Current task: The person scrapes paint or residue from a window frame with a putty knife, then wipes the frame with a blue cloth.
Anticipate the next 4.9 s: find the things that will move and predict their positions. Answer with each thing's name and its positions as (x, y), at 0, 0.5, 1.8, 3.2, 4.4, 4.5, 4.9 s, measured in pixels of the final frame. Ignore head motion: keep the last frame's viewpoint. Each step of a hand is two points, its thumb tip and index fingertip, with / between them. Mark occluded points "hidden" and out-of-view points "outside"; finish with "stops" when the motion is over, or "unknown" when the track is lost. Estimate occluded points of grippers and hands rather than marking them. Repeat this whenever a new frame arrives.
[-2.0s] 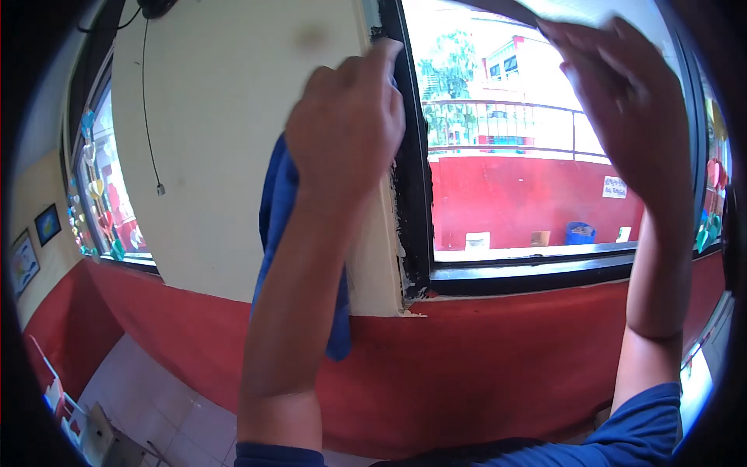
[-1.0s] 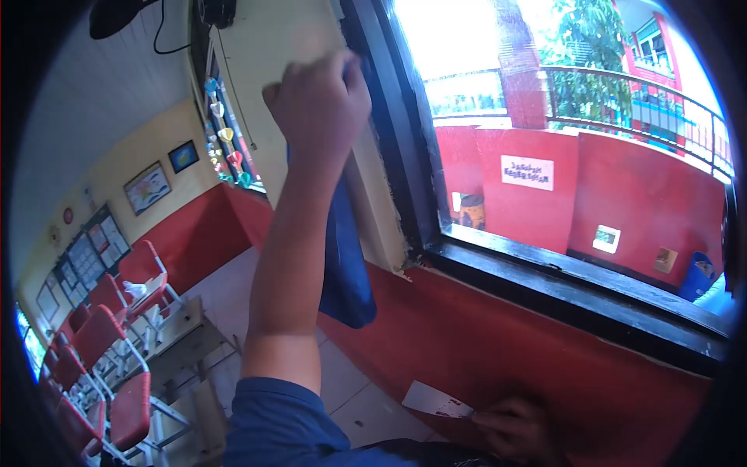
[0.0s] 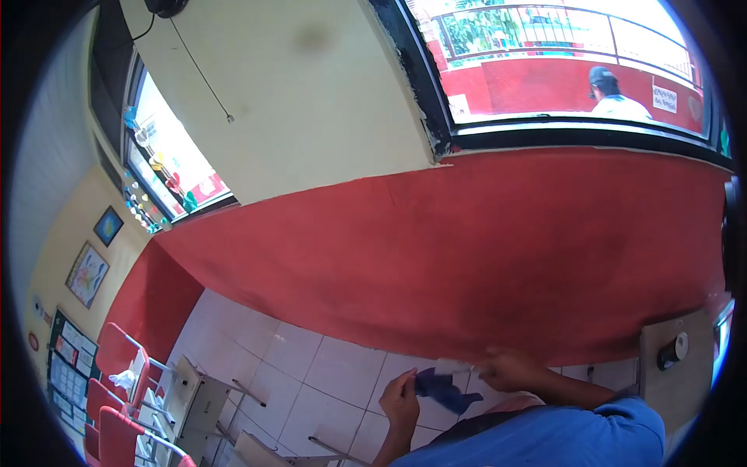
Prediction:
blue cloth: (444, 391) (448, 407) (473, 362) (473, 292) (450, 87) (435, 66) (382, 41)
metal putty knife: (467, 368) (486, 365) (506, 339) (554, 309) (574, 303) hidden hidden
left hand: (412, 376)/(414, 369) (436, 368)/(437, 364) (454, 352)/(451, 343) (419, 288)/(390, 279) (459, 4)/outside outside outside
right hand: (479, 372)/(473, 361) (508, 374)/(500, 358) (528, 346)/(517, 329) (569, 323)/(564, 312) (586, 320)/(577, 313) unknown

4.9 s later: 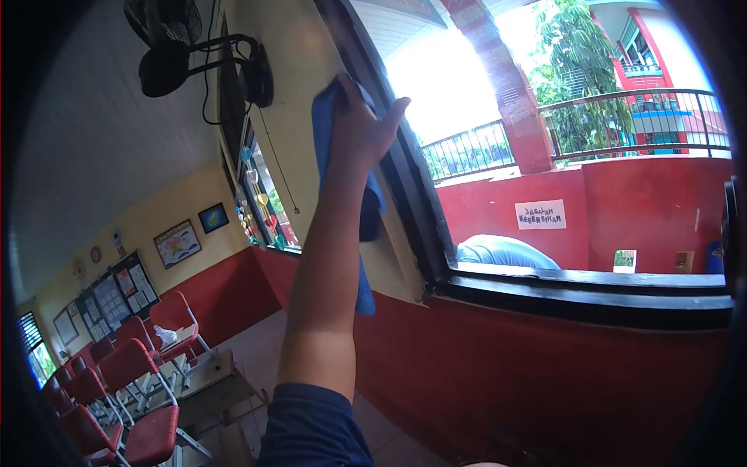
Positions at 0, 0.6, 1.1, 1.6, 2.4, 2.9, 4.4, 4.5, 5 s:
blue cloth: (366, 198) (349, 176) (366, 237) (333, 243) (349, 234) (371, 222) (375, 227) stops
metal putty knife: hidden hidden hidden hidden (535, 212) (374, 142) (323, 153) stops
left hand: (407, 99)/(339, 79) (384, 93)/(360, 87) (388, 165)/(373, 152) (329, 160)/(320, 150) (348, 165)/(337, 148) (352, 132)/(318, 126) (361, 130)/(313, 130) stops

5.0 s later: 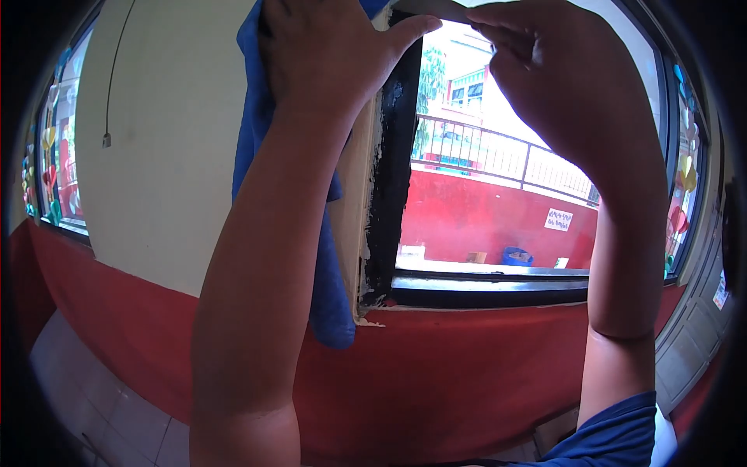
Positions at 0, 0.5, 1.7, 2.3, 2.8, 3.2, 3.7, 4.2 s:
metal putty knife: (459, 13) (460, 10) (467, 9) (468, 13) (473, 18) (481, 19) (489, 20) (468, 24)
right hand: (518, 50)/(502, 27) (528, 54)/(504, 26) (530, 49)/(508, 19) (530, 53)/(504, 16) (534, 53)/(506, 21) (538, 62)/(508, 31) (541, 63)/(518, 41) (530, 60)/(503, 34)

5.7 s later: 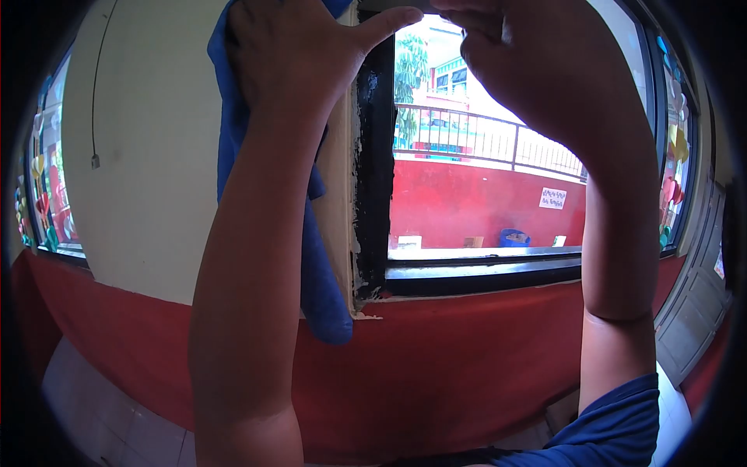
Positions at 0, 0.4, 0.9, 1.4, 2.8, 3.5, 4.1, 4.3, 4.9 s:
blue cloth: (314, 189) (315, 189) (313, 188) (314, 187) (298, 181) (262, 175) (233, 144) (239, 128) (220, 99)
metal putty knife: (427, 6) (427, 8) hidden hidden (535, 42) (578, 122) (576, 199) (557, 261) (467, 389)
left hand: (405, 20)/outside (406, 21)/outside (392, 21)/outside (387, 23)/outside (344, 11)/outside (373, 16)/(343, 7) outside (349, 3)/(340, 2) outside
right hand: (494, 30)/(471, 12) (496, 37)/(466, 16) outside outside (584, 76)/(563, 49) (621, 151)/(607, 137) (610, 215)/(603, 206) (584, 275)/(580, 260) (492, 384)/(490, 383)

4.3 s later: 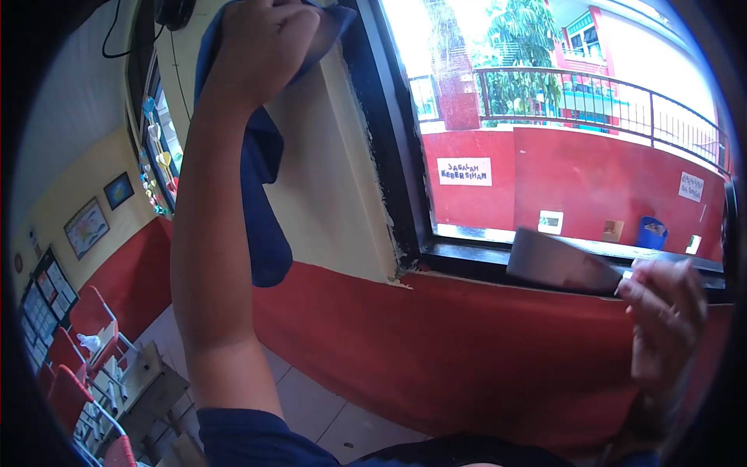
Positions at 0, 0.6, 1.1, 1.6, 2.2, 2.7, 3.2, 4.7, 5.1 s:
blue cloth: (261, 146) (235, 138) (248, 189) (307, 244) (268, 153) (274, 180) (322, 269) (289, 215) (316, 152)
metal putty knife: (595, 274) (470, 389) (472, 395) (473, 397) (468, 391) (464, 387) (463, 390) hidden hidden
left hand: (302, 27)/(307, 22) (308, 3)/outside (322, 19)/(323, 10) (358, 134)/(362, 132) (303, 5)/outside (327, 9)/(318, 2) (333, 162)/(330, 147) (319, 233)/(307, 204) (395, 131)/(343, 70)
right hand: (635, 306)/(622, 282) (507, 397)/(494, 394) (509, 396)/(495, 394) (514, 400)/(496, 396) (507, 400)/(491, 395) (505, 395)/(487, 391) (501, 398)/(486, 394) (471, 375)/(464, 364) (480, 376)/(474, 366)

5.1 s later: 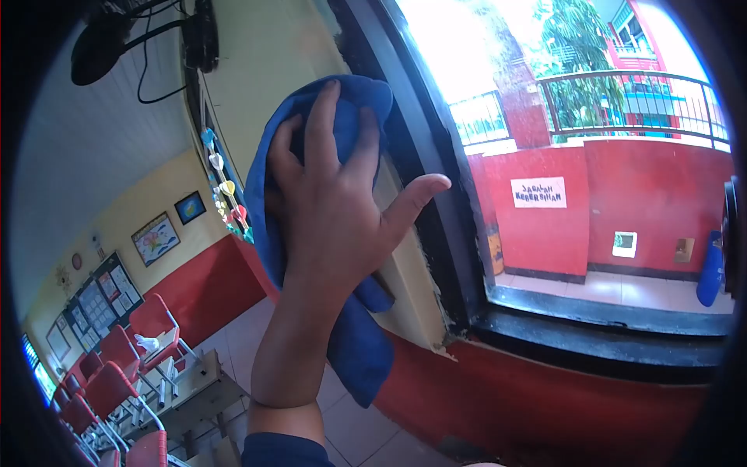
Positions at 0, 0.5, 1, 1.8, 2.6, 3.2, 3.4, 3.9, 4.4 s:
blue cloth: (338, 222) (364, 260) (318, 222) (322, 216) (322, 218) (311, 222) (310, 222) (311, 222) (317, 222)
metal putty knife: hidden (501, 439) (497, 180) (268, 88) (260, 92) (258, 79) (252, 76) (257, 99) (248, 102)
left hand: (434, 188)/(362, 115) (395, 87)/(327, 27) (428, 175)/(371, 123) (418, 132)/(325, 74) (412, 135)/(314, 73) (396, 135)/(295, 81) (393, 134)/(295, 82) (403, 140)/(289, 82) (406, 141)/(300, 79)
right hand: (517, 448)/(513, 438) (515, 461)/(517, 453) (558, 333)/(542, 249) (304, 129)/(290, 89) (294, 138)/(293, 97) (313, 151)/(315, 107) (314, 156)/(319, 109) (307, 177)/(306, 131) (294, 174)/(296, 129)

